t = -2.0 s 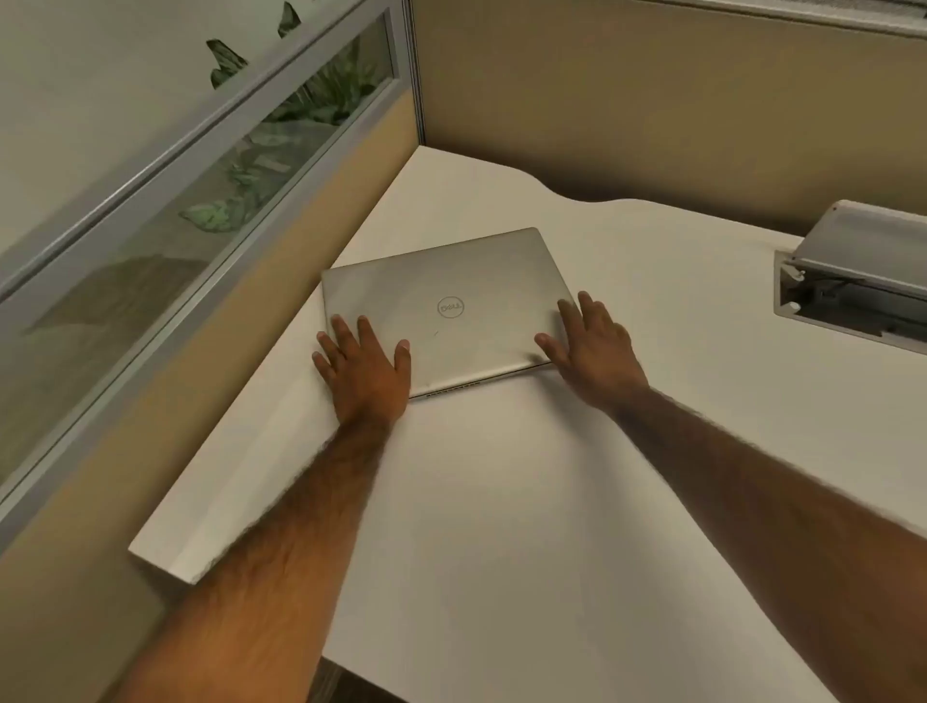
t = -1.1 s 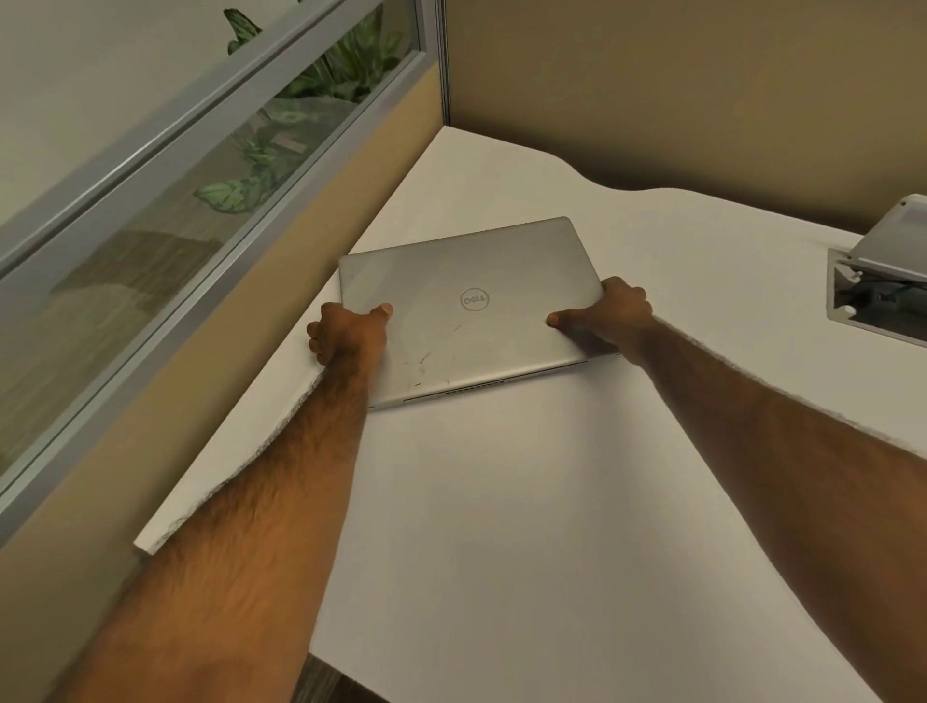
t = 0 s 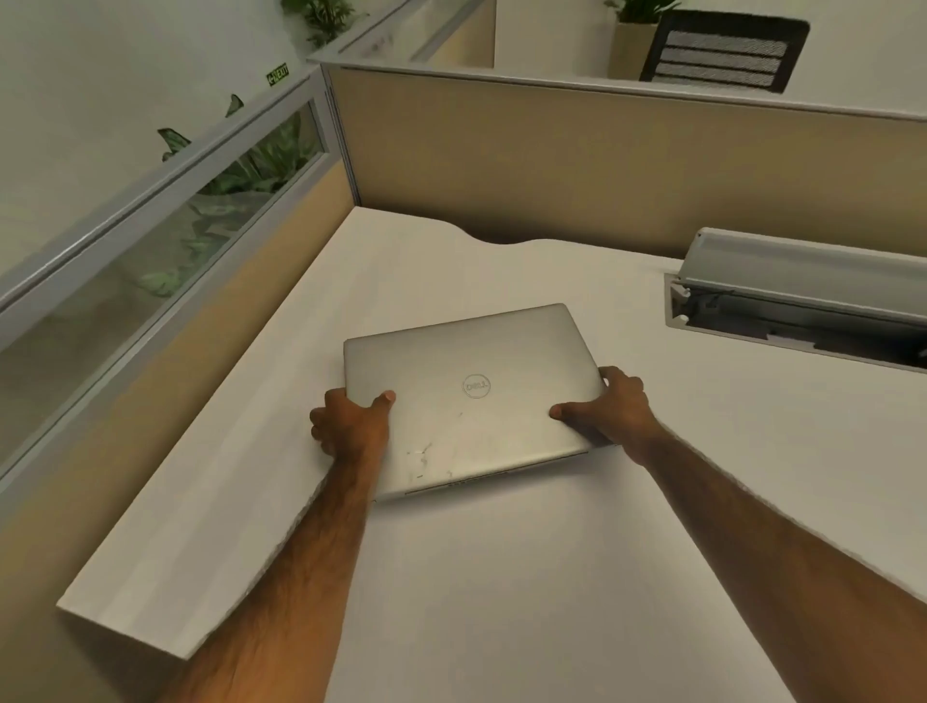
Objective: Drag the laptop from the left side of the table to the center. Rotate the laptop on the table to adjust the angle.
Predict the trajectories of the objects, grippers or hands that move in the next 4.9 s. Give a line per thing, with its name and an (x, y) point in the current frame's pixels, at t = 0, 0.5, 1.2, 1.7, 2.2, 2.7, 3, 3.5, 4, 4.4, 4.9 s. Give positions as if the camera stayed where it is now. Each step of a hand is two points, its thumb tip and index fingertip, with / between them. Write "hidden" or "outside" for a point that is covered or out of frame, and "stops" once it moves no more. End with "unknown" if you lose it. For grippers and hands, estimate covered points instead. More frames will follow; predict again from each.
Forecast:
silver Dell laptop: (475, 386) (630, 433) (805, 493) (806, 490) (798, 494) (802, 493) (801, 496) (790, 484) (785, 485) (805, 487) (810, 490)
left hand: (391, 392)/(351, 400) (534, 429)/(481, 428) (695, 483)/(632, 472) (705, 484)/(642, 477) (699, 491)/(637, 485) (706, 492)/(638, 485) (713, 512)/(636, 506) (731, 543)/(648, 545) (725, 555)/(650, 554) (704, 498)/(653, 489) (744, 441)/(703, 414)
right hand: (550, 408)/(594, 377) (721, 471)/(762, 433) (915, 538)/outside (907, 526)/outside (897, 530)/(922, 504) (900, 509)/(924, 506) (897, 486)/(920, 483) (855, 446)/(875, 434) (846, 444)/(864, 428) outside (910, 559)/outside

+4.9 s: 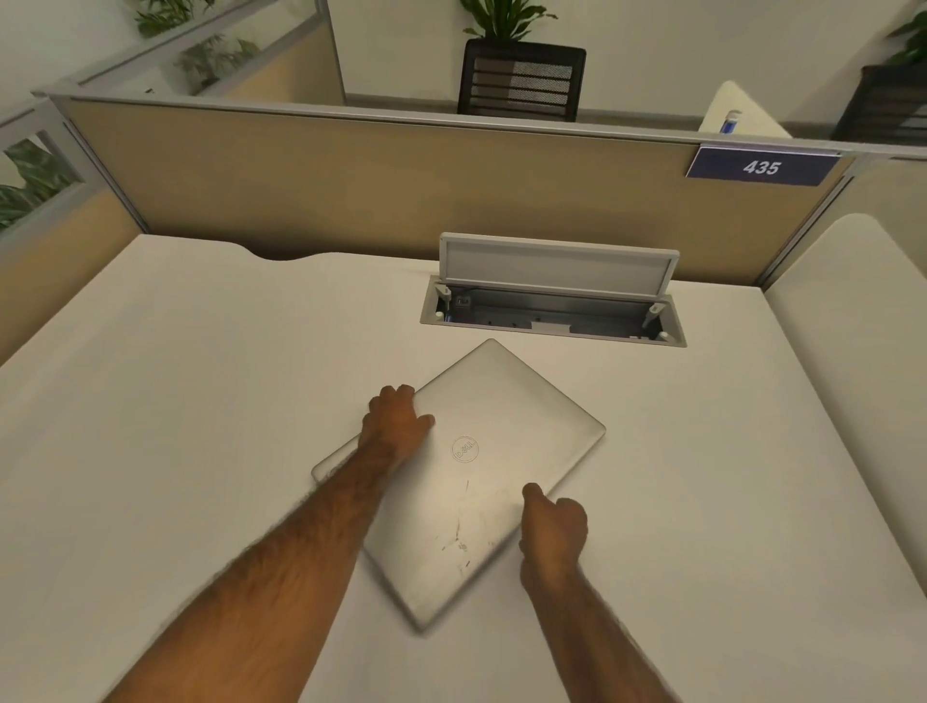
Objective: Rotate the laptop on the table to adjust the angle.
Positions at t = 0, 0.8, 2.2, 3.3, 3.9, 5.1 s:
left hand: (431, 416)/(409, 397) (427, 418)/(413, 396) (413, 474)/(378, 467) (428, 500)/(391, 497) (422, 406)/(388, 382) (424, 385)/(391, 368)
right hand: (530, 493)/(543, 515) (518, 489)/(529, 497) (499, 411)/(515, 407) (492, 402)/(510, 399) (591, 486)/(628, 484) (561, 471)/(604, 476)

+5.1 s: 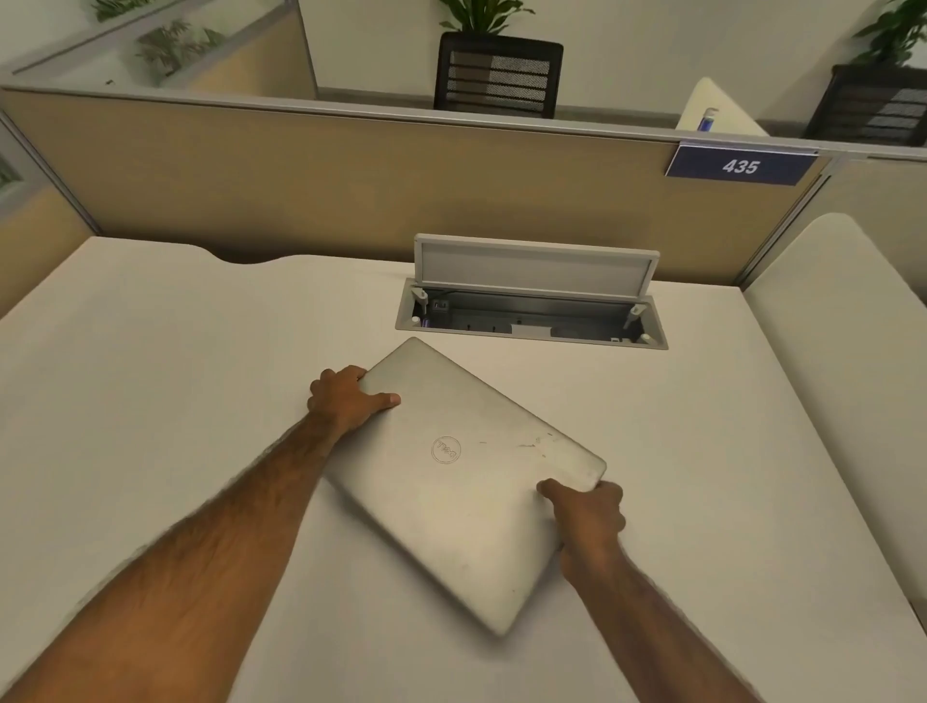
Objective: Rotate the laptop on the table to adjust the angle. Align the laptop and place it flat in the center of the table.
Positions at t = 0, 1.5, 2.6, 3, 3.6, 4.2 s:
silver Dell laptop: (446, 449) (489, 451) stops
left hand: (398, 396)/(363, 377) (406, 444)/(361, 434) (401, 456)/(360, 443) (404, 457)/(363, 439) (398, 466)/(353, 441) (440, 497)/(410, 445)
right hand: (542, 485)/(586, 488) (563, 418)/(602, 405) (567, 451)/(607, 453) (568, 458)/(607, 452) (568, 466)/(603, 459) (520, 501)/(549, 453)

